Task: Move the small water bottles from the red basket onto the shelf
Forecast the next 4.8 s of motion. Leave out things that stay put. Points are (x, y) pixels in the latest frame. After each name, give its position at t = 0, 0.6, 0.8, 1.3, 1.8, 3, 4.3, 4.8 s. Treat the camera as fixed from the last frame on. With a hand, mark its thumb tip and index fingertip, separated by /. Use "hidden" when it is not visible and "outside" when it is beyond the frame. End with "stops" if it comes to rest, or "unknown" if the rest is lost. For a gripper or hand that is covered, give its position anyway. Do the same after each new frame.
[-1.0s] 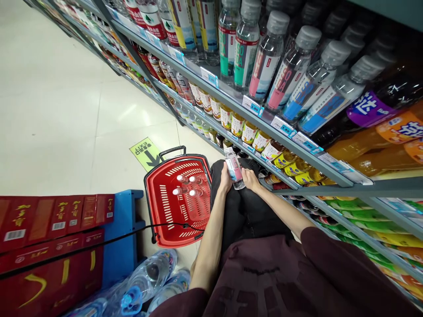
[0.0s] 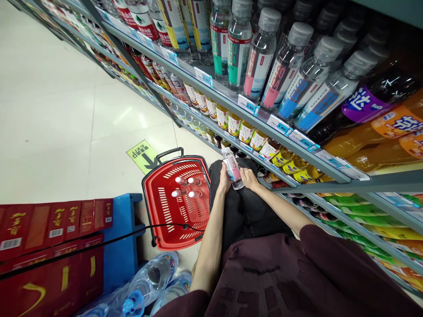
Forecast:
small water bottle with pink label: (233, 168) (234, 166) (235, 167) (238, 167) (239, 169) (239, 169) (239, 173) (238, 175)
left hand: (223, 160)/(234, 161) (231, 164)/(229, 159) (232, 168)/(229, 160) (236, 173)/(232, 160) (238, 170)/(232, 162) (235, 169)/(232, 162) (238, 168)/(235, 162) (242, 172)/(233, 164)
right hand: (239, 168)/(237, 177) (234, 176)/(238, 167) (231, 180)/(238, 167) (235, 176)/(238, 170) (235, 175)/(239, 168) (234, 176)/(239, 170) (237, 174)/(238, 168) (235, 178)/(238, 170)

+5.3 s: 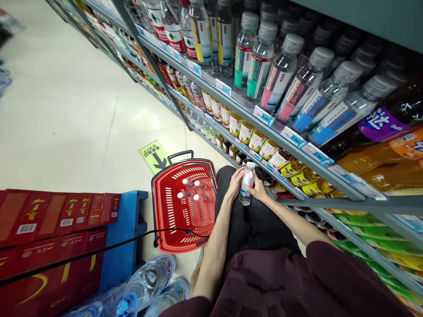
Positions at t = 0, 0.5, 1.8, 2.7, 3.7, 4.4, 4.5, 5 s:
small water bottle with pink label: (247, 183) (247, 185) (242, 195) (228, 185) (230, 182) (229, 183) (227, 185) (236, 188)
left hand: (244, 171)/(246, 167) (247, 175)/(245, 168) (243, 175)/(244, 174) (210, 174)/(209, 168) (211, 173)/(212, 170) (213, 173)/(212, 171) (212, 178)/(212, 174) (240, 186)/(232, 185)
right hand: (244, 185)/(246, 175) (245, 183)/(246, 176) (241, 184)/(240, 180) (236, 197)/(235, 181) (238, 195)/(242, 181) (239, 194)/(239, 182) stops

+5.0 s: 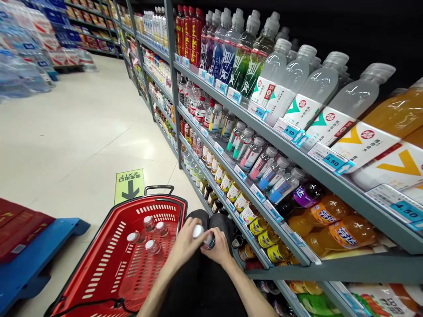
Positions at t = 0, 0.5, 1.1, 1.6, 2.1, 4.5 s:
small water bottle with pink label: (204, 236) (209, 236) (213, 237) (215, 236) (215, 232) (248, 155)
small water bottle with pink label: (252, 154) (252, 154) (254, 155) (255, 152) (260, 151) hidden
left hand: (209, 230)/(201, 229) (239, 169)/(246, 157) (253, 151)/(266, 144) (249, 154)/(260, 151) (222, 232)/(218, 223) (255, 145)/(267, 145)

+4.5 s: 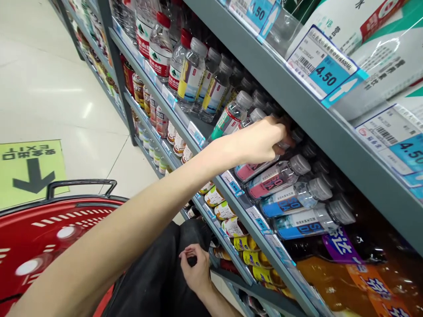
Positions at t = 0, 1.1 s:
right hand: (183, 255)/(184, 253) outside/(209, 316)

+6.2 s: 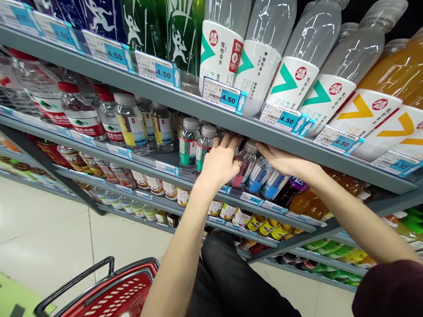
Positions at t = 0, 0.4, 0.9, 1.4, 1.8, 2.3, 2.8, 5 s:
small water bottle with yellow label: hidden hidden hidden outside outside outside outside (219, 277)
left hand: (234, 157)/(241, 139) (233, 159)/(240, 149) (231, 165)/(236, 143) (214, 236)/(216, 233) (205, 292)/(202, 283) (178, 312)/(177, 313) outside (220, 277)/(215, 260)
right hand: (258, 152)/(253, 139) (300, 182)/(306, 155) (307, 188)/(305, 167) (260, 276)/(249, 280) (214, 265)/(208, 250) (211, 261)/(208, 248) (211, 259)/(206, 247) (212, 286)/(207, 281)

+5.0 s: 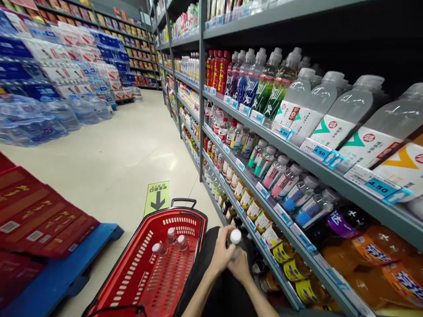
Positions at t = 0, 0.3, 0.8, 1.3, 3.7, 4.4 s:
small water bottle with yellow label: (234, 244) (229, 236) (228, 237) (223, 239) (213, 249) (216, 248)
left hand: (234, 246)/(237, 233) (226, 237)/(232, 233) (223, 234)/(232, 232) (216, 234)/(230, 232) unknown
right hand: (227, 257)/(226, 251) (226, 260)/(231, 252) (226, 265)/(233, 253) (225, 266)/(232, 251) (224, 264)/(226, 271) (232, 254)/(229, 281)

